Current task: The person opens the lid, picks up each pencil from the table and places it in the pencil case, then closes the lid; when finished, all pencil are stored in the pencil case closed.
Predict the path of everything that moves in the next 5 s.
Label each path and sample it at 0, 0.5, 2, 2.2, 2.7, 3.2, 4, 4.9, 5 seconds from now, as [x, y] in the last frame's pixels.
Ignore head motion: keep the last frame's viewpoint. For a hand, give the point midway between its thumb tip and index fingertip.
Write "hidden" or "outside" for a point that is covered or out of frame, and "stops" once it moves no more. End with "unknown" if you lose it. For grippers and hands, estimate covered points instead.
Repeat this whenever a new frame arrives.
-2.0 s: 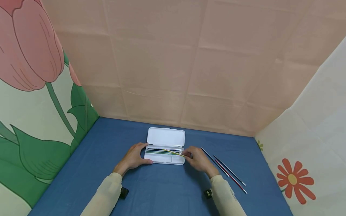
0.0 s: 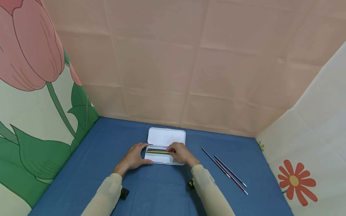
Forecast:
dark blue pencil: [215, 162] [215, 162] [215, 162] [215, 162] [215, 162] [215, 162] [213, 164] [208, 164] [208, 164]
right hand: [166, 153] [166, 152] [186, 158] [191, 160] [205, 163] [213, 164] [211, 168] stops

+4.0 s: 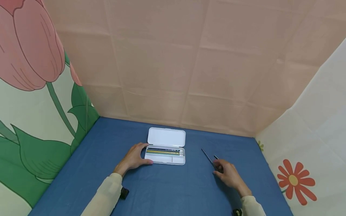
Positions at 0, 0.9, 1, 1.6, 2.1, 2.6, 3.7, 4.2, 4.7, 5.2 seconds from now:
dark blue pencil: [213, 164] [208, 164] [208, 164] [202, 158] [193, 154] [182, 151] [166, 149] stops
right hand: [211, 167] [210, 168] [210, 168] [204, 162] [196, 157] [185, 153] [170, 150] stops

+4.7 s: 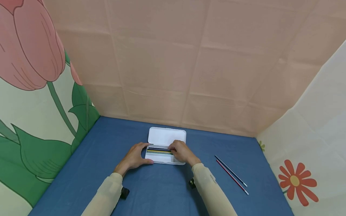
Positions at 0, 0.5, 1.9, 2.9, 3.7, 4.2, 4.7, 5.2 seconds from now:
right hand: [167, 150] [168, 151] [182, 155] [205, 162] [224, 171] [227, 177] [227, 179] [224, 178]

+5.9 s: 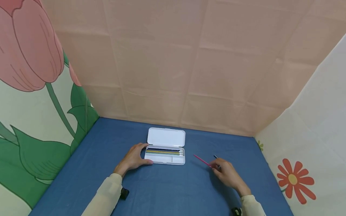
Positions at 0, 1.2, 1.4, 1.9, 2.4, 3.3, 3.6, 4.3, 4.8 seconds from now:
red pencil: [209, 165] [180, 150] [176, 150] [168, 149] [165, 149] stops
right hand: [208, 167] [180, 153] [177, 152] [169, 150] [166, 149] [163, 149] [164, 149] [167, 150] [179, 154]

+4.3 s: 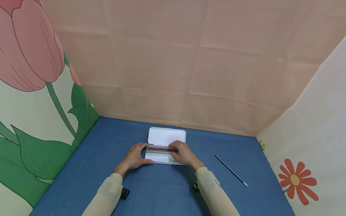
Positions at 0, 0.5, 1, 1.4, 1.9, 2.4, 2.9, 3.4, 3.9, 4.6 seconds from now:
dark blue pencil: [231, 170] [231, 170] [231, 170] [231, 170] [231, 170] [231, 170] [231, 170] [230, 172] [228, 171] [212, 160]
right hand: [167, 150] [180, 154] [195, 159] [208, 163] [223, 167] [229, 170] [230, 173] [229, 174] [229, 173] [215, 164]

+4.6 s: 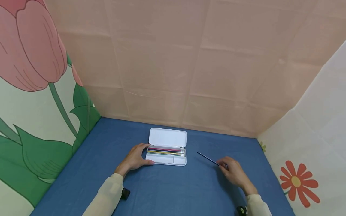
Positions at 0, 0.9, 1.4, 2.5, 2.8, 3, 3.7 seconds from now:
dark blue pencil: [213, 161] [191, 154] [181, 149] [167, 147] stops
right hand: [216, 165] [195, 157] [184, 151] [169, 148] [168, 148] [168, 148] [173, 143]

